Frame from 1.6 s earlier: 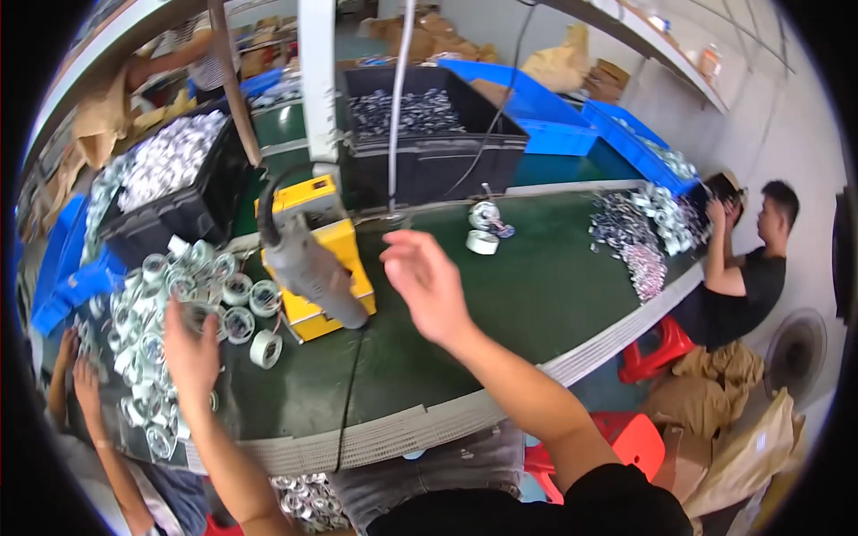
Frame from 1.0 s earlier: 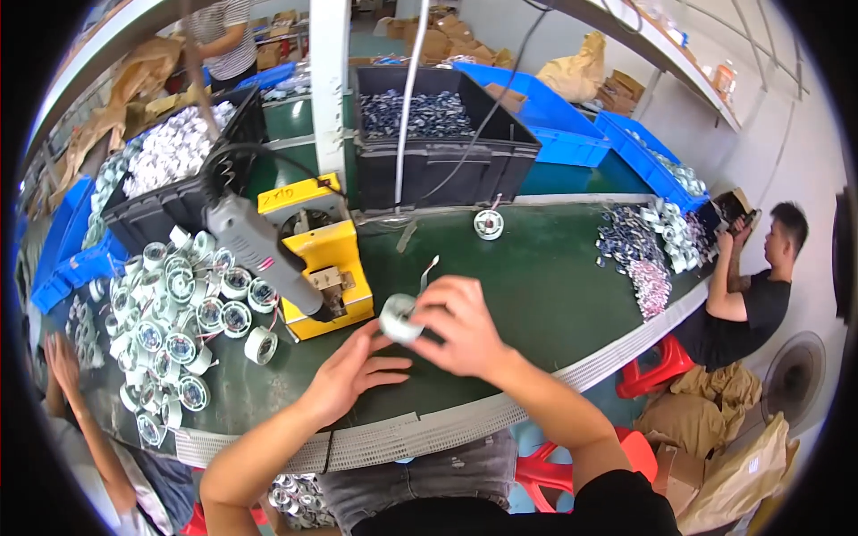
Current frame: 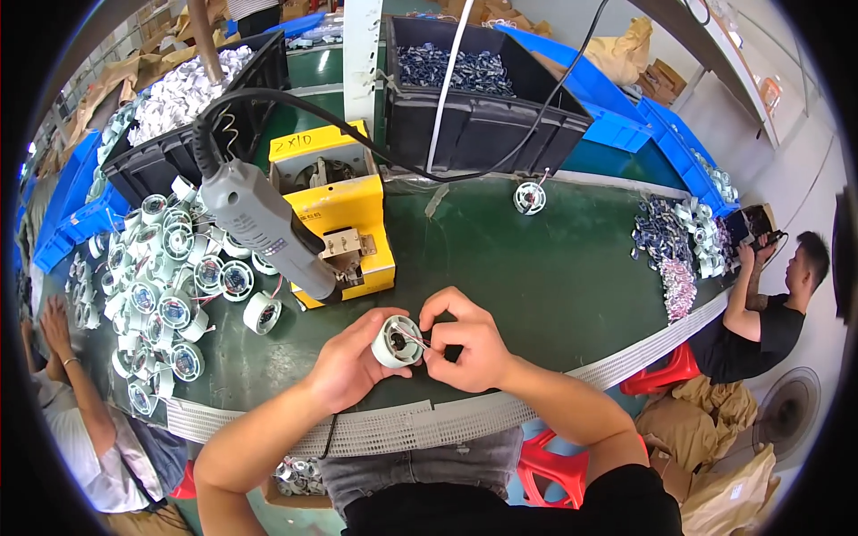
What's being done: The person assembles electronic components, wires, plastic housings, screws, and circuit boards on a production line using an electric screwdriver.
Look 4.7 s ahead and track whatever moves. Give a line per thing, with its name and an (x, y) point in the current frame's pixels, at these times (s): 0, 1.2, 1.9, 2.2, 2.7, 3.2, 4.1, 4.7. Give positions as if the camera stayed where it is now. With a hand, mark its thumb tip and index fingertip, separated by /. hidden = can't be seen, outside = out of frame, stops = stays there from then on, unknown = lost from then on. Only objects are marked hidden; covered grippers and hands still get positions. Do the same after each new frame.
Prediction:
gray electric screwdriver: (265, 228) (265, 228) (265, 228) (265, 228) (265, 228) (280, 224) (399, 248) (402, 247)
round pale green housing with wired circuit board: (398, 342) (381, 319) (378, 330) (388, 330) (398, 332) (337, 347) (332, 332) (330, 331)
left hand: (374, 313)/(406, 314) (362, 317)/(374, 300) (342, 301)/(377, 280) (366, 313)/(388, 282) (385, 333)/(406, 289) (346, 337)/(345, 313) (342, 322)/(353, 305) (342, 320)/(353, 308)
right hand: (431, 354)/(446, 355) (430, 322)/(431, 301) (418, 337)/(416, 326) (412, 336)/(411, 327) (409, 330)/(414, 306) (281, 297)/(313, 213) (324, 285)/(364, 218) (321, 294)/(350, 235)

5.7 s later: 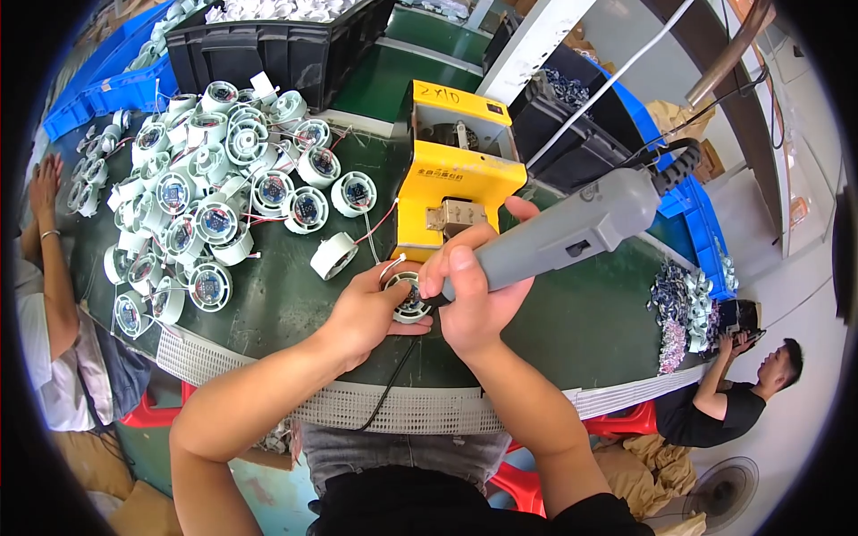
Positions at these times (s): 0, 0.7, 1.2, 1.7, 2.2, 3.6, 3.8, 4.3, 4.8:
gray electric screwdriver: (556, 236) (542, 239) (530, 233) (436, 191) stops
round pale green housing with wired circuit board: (408, 296) (410, 296) (408, 295) (293, 210) hidden hidden hidden hidden hidden
round pale green housing with wired circuit board: (597, 232) (597, 232) (597, 232) (597, 232) (580, 224) (467, 312) (464, 306) (470, 302) (477, 307)
left hand: (408, 281)/(424, 274) (416, 277)/(428, 272) (410, 280)/(423, 272) (292, 208)/(272, 161) (400, 287)/(416, 283) (460, 285)/(488, 282) (456, 275)/(484, 277) (455, 276)/(474, 272) (470, 293)/(494, 273)
right hand: (459, 248)/(504, 196) (437, 257)/(484, 205) (427, 260)/(468, 215) (539, 250)/(565, 205) (585, 208)/(588, 215) (502, 317)/(503, 326) (490, 324)/(501, 328) (503, 307)/(518, 283) (493, 315)/(489, 300)

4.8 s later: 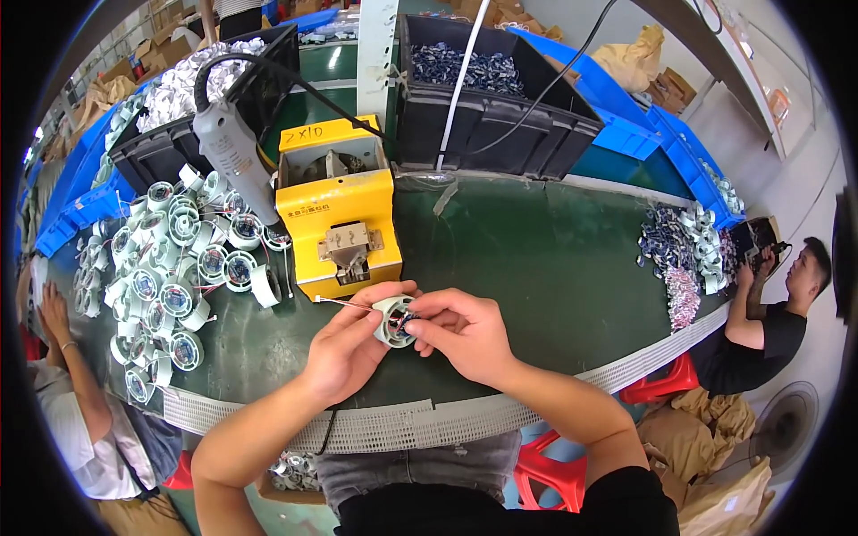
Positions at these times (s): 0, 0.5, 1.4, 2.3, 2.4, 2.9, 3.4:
gray electric screwdriver: (237, 161) (237, 161) (442, 142) (412, 216) (410, 217) (391, 225) (290, 247)
round pale green housing with wired circuit board: (395, 322) (401, 319) (356, 318) (354, 320) (353, 320) (348, 318) (309, 325)
left hand: (375, 311)/(402, 284) (411, 338)/(402, 284) (351, 311)/(357, 297) (346, 311)/(356, 300) (346, 311)/(356, 299) (343, 307)/(353, 300) (310, 311)/(321, 298)
right hand: (413, 326)/(408, 311) (406, 317)/(408, 297) (368, 158)/(392, 136) (335, 254)/(354, 209) (330, 260)/(352, 215) (321, 265)/(339, 227) (314, 322)/(343, 258)

